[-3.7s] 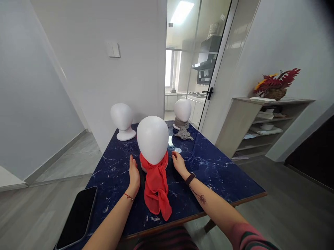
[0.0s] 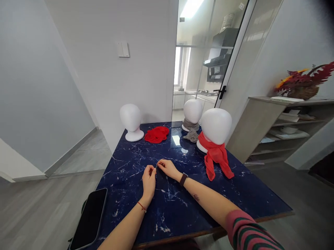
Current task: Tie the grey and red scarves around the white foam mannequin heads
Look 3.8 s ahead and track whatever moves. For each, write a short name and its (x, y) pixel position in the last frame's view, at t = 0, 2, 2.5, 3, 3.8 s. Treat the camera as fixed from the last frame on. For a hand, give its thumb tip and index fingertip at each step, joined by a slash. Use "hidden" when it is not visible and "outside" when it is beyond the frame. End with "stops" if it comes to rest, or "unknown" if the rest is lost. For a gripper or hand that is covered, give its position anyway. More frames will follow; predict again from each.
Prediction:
white foam mannequin head: (131, 122) (131, 120) (146, 133) (150, 138) (155, 148)
bright red scarf: (157, 134) (166, 147) (169, 151) (192, 145) (184, 159)
left hand: (155, 170)/(155, 172) (140, 131)/(130, 129) (157, 148)/(146, 144) unknown
right hand: (158, 166)/(157, 167) (174, 171)/(175, 172) (180, 163)/(180, 159) (212, 151)/(210, 148) (194, 165)/(195, 171)

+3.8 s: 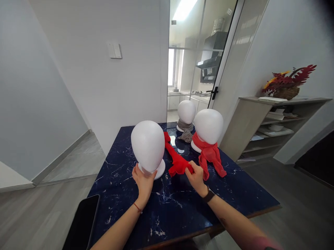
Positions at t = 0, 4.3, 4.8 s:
bright red scarf: (177, 160) (164, 172) (165, 172)
right hand: (188, 166)/(189, 171) (166, 169)/(165, 166) (165, 170)/(165, 166)

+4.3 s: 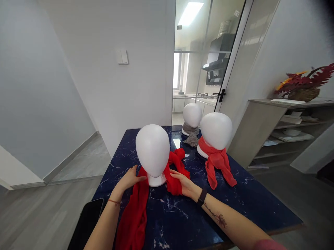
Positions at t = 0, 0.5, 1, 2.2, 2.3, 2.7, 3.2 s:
bright red scarf: (168, 179) (169, 179) (169, 179) (168, 183) (168, 183) (162, 190) (167, 190)
right hand: (170, 175)/(170, 171) (170, 175)/(169, 171) (170, 175)/(170, 171) (169, 178)/(167, 174) (168, 179)/(167, 174) (168, 181)/(167, 177) (177, 198)/(176, 181)

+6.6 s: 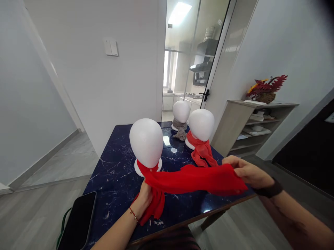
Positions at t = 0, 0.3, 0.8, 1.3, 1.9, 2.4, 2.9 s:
bright red scarf: (175, 182) (161, 186) (149, 184) (154, 179) (148, 175) (154, 174) (156, 176)
right hand: (228, 173)/(219, 173) (161, 168)/(139, 152) (122, 143)/(113, 133) (156, 97)/(143, 100) (138, 103)/(134, 96) (169, 123)/(169, 121) (185, 162)/(182, 166)

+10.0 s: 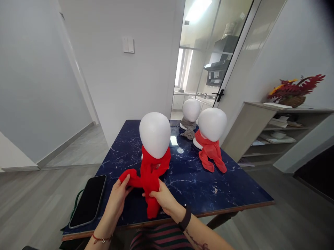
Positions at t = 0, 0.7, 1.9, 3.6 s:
bright red scarf: (150, 176) (153, 173) (158, 169) (154, 160)
left hand: (132, 174)/(133, 173) (145, 178)/(145, 181) (157, 164)/(158, 172) unknown
right hand: (148, 195)/(147, 178) (157, 167)/(149, 169) (158, 169)/(158, 162) (166, 163)/(166, 153)

